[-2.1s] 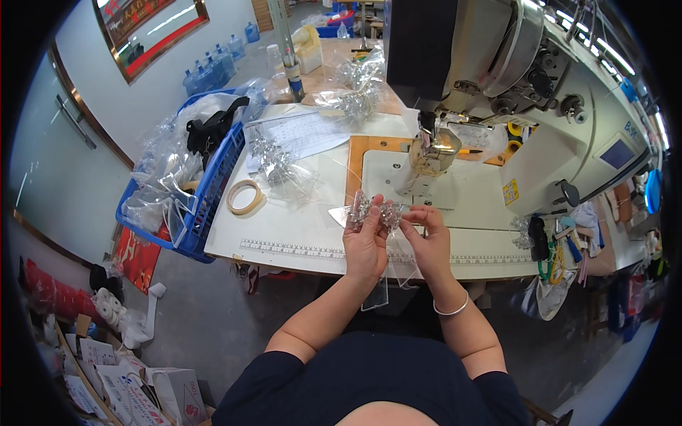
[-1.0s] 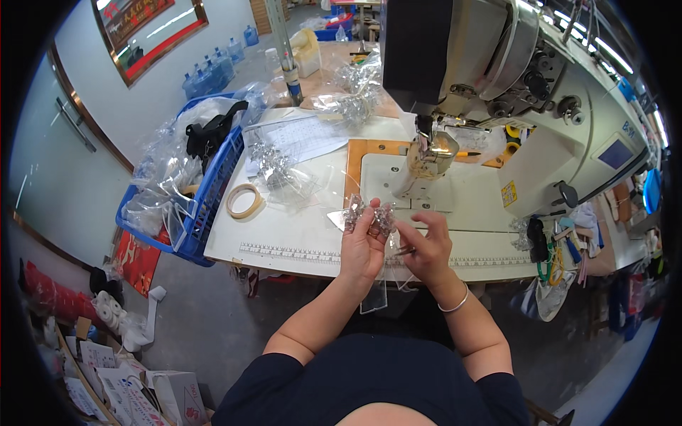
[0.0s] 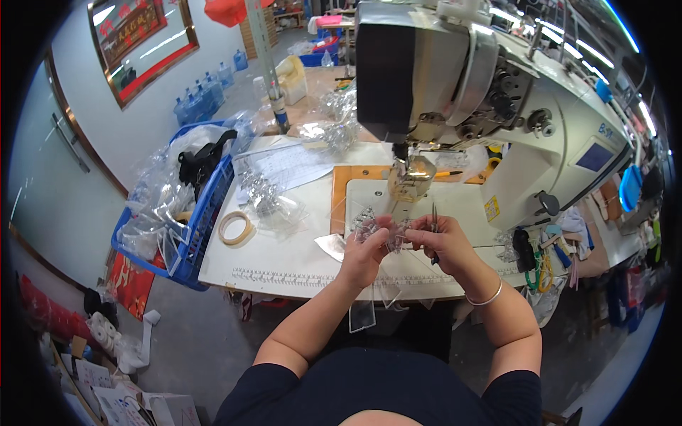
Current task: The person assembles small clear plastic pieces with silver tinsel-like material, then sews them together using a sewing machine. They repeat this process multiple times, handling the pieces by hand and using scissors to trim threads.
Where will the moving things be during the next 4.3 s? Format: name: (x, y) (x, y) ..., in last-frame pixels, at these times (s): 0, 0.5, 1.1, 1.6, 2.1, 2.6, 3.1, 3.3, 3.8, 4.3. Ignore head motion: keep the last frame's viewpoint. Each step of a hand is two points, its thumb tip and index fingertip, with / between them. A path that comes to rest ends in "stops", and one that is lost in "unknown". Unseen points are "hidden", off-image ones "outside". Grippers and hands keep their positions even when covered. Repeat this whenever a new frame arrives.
clear plastic strap with silver bow: (382, 230) (397, 195) (400, 171) (399, 170) (398, 168) (398, 167) (398, 167) (399, 167) (373, 248) (367, 249)
thread snips: (435, 227) (448, 196) (449, 180) hidden hidden hidden hidden hidden (421, 249) (410, 260)
left hand: (382, 233)/(385, 216) (397, 205)/(391, 194) (403, 169)/(395, 162) (401, 172)/(396, 163) (400, 172)/(396, 161) (400, 172)/(395, 162) (399, 171)/(395, 161) (399, 171)/(395, 161) (363, 254)/(379, 245) (369, 261)/(379, 248)
right hand: (408, 234)/(412, 233) (422, 197)/(425, 199) (426, 169)/(429, 174) (423, 165)/(429, 172) (423, 164)/(428, 172) (421, 162)/(425, 172) (422, 163)/(426, 171) (422, 163)/(428, 172) (403, 274)/(396, 270) (393, 268)/(397, 252)

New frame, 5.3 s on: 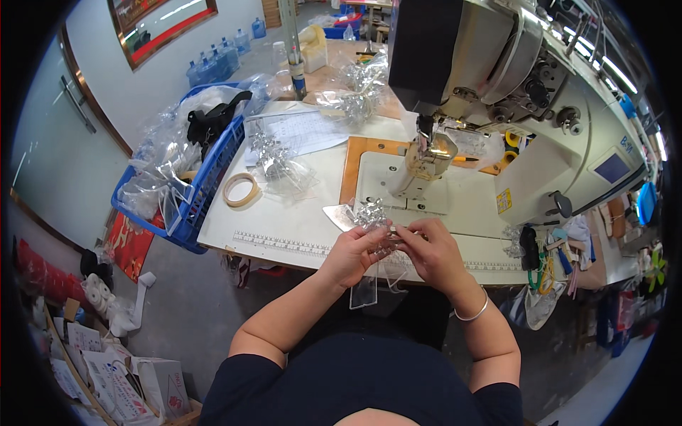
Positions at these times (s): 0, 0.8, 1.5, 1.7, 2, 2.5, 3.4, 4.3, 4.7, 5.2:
clear plastic strap with silver bow: (374, 220) (375, 222) (374, 223) (372, 225) (372, 242) (382, 247) (283, 149) (276, 150) stops
thread snips: (397, 236) (399, 236) (436, 224) (439, 224) (468, 225) (399, 250) (466, 235) hidden hidden hidden
left hand: (381, 228)/(389, 222) (379, 231)/(388, 226) (374, 234)/(387, 221) (373, 230)/(379, 217) (369, 248)/(377, 249) (372, 259)/(375, 263) (273, 152)/(274, 137) (338, 239)/(335, 230) (355, 251)/(355, 246) (374, 258)/(362, 244)
right hand: (405, 246)/(401, 227) (405, 246)/(402, 232) (431, 230)/(432, 219) (437, 231)/(439, 220) (458, 231)/(466, 212) (397, 259)/(396, 243) (465, 236)/(466, 229) (465, 150)/(467, 150) (478, 152)/(483, 152) (467, 192)/(478, 177)

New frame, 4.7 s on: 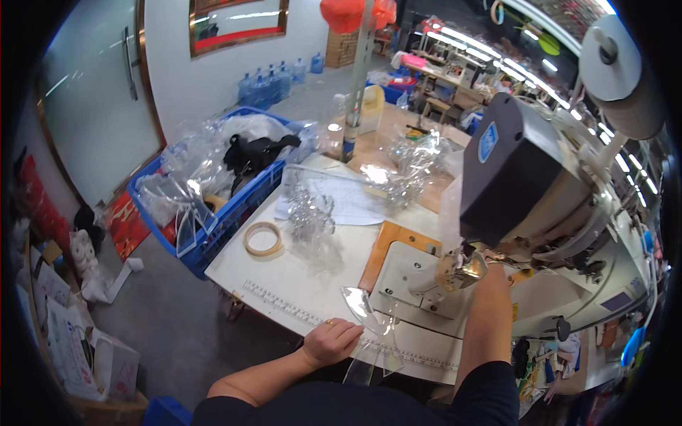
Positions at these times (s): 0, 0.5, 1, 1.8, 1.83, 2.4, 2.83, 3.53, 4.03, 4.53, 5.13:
clear plastic strap: hidden hidden (367, 311) (349, 293) (351, 294) (349, 293) (352, 294) (356, 297) (387, 340) (384, 336) (399, 347)
silver rhinestone bow: hidden (478, 291) (471, 302) (471, 302) (471, 302) (471, 302) (471, 302) (471, 302) (471, 302) (470, 299) (423, 328)
silver rhinestone bow: hidden (481, 298) (492, 316) stops
left hand: (357, 333)/(360, 329) (374, 342)/(366, 326) (360, 302)/(353, 284) (347, 297)/(347, 284) (347, 297)/(348, 286) (342, 298)/(346, 282) (344, 294)/(347, 281) (351, 299)/(351, 277) (404, 374)/(420, 334) (375, 333)/(391, 311) (400, 349)/(409, 336)
right hand: (493, 254)/(498, 254) (475, 297)/(489, 284) (373, 322)/(387, 315) (351, 302)/(353, 284) (351, 302)/(353, 285) (353, 301)/(358, 290) (349, 301)/(359, 285) (368, 294)/(367, 290) (473, 344)/(475, 336) (474, 296)/(483, 297) (424, 325)/(425, 327)

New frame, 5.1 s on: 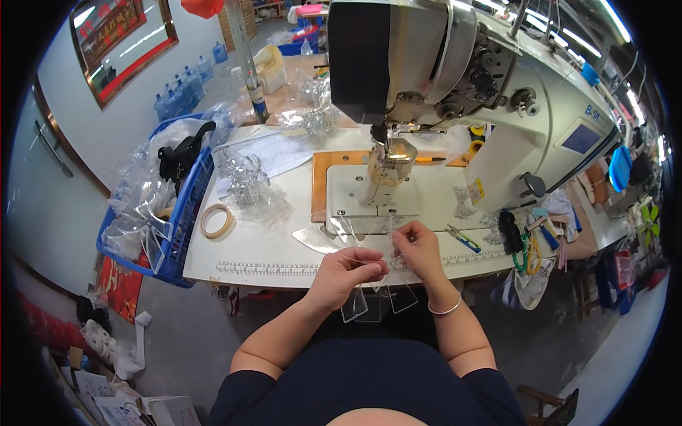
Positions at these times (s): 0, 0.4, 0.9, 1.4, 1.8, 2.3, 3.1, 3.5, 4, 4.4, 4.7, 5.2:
clear plastic strap: (373, 261) (355, 263) (346, 254) (346, 253) (348, 251) (349, 251) (351, 249) (353, 252) (356, 247) (368, 255) (365, 251) (369, 257)
silver rhinestone bow: (395, 236) (361, 244) (360, 244) (363, 244) (366, 243) (368, 242) (369, 241) (367, 242) (375, 253) (374, 255) (369, 251) (373, 257)
left hand: (373, 262)/(378, 247) (355, 254)/(354, 236) (351, 252)/(345, 240) (354, 251)/(348, 238) (356, 250)/(350, 237) (358, 247)/(351, 237) (359, 246)/(351, 234) (360, 246)/(363, 243) (366, 255)/(365, 251) (368, 261)/(365, 258) (368, 260)/(363, 258) (368, 266)/(363, 262)
right hand: (394, 233)/(396, 235) (367, 264)/(363, 245) (364, 265)/(362, 249) (367, 262)/(364, 247) (366, 262)/(365, 248) (368, 260)/(368, 245) (368, 259)/(368, 244) (370, 258)/(367, 244) (368, 246)/(371, 233) (371, 251)/(379, 232) (372, 261)/(373, 240) (377, 248)/(377, 256)

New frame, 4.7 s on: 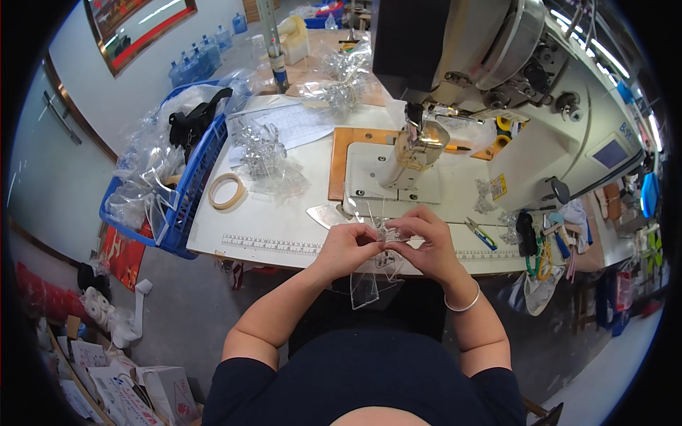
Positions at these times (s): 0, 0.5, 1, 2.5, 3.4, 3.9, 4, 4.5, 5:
thread snips: (482, 234) (482, 234) (482, 234) (482, 234) (482, 234) (482, 234) (482, 234) (477, 226) (425, 212)
clear plastic strap: (383, 236) (385, 242) (401, 241) (398, 140) (396, 142) (393, 142) (393, 143) (350, 116) (365, 218)
silver rhinestone bow: (386, 236) (389, 242) (410, 236) (406, 145) (404, 145) (401, 145) (400, 146) (351, 116) (367, 221)
left hand: (384, 245)/(378, 243) (383, 252)/(378, 247) (404, 247)/(418, 212) (404, 135)/(405, 125) (402, 135)/(411, 117) (402, 135)/(409, 119) (400, 135)/(407, 120) (352, 110)/(347, 105) (365, 216)/(368, 201)
right hand: (389, 247)/(393, 226) (395, 234)/(394, 242) (415, 234)/(411, 237) (433, 142)/(443, 141) (434, 135)/(446, 132) (433, 135)/(444, 130) (433, 134)/(444, 130) (476, 224)/(482, 215) (427, 218)/(426, 196)

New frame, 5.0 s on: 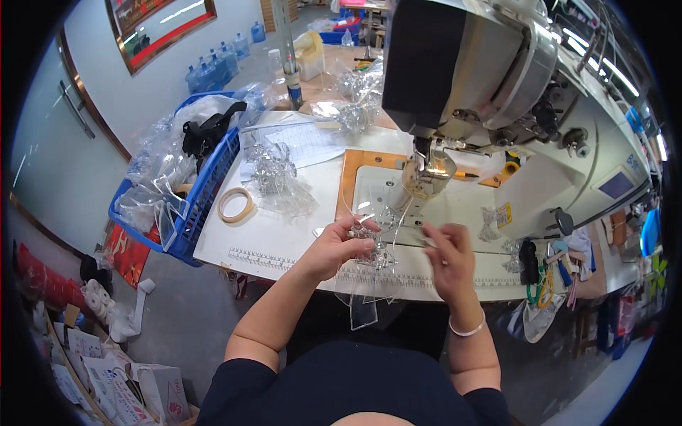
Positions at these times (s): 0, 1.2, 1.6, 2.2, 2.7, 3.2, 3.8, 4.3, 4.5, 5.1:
thread snips: (429, 241) (413, 274) (400, 277) (404, 276) (397, 276) (397, 276) (447, 226) (425, 242) (421, 248) (435, 237)
clear plastic strap: (370, 244) (384, 266) (383, 270) (384, 270) (385, 270) (387, 269) (376, 239) (368, 246) (373, 245) (376, 245)
silver rhinestone bow: (372, 246) (385, 256) (387, 264) (389, 265) (392, 265) (393, 265) (377, 234) (367, 237) (374, 238) (380, 239)
left hand: (370, 242)/(374, 227) (367, 265)/(377, 264) (368, 270)/(379, 266) (368, 268)/(378, 268) (371, 270)/(381, 267) (374, 267)/(382, 267) (374, 246)/(368, 210) (361, 234)/(356, 225) (368, 235)/(363, 224) (358, 233)/(367, 225)
right hand: (431, 247)/(431, 225) (425, 279)/(424, 264) (411, 282)/(407, 269) (413, 280)/(409, 266) (409, 280)/(405, 269) (410, 280)/(405, 270) (436, 238)/(432, 219) (404, 252)/(405, 238) (400, 252)/(407, 242) (410, 236)/(414, 238)

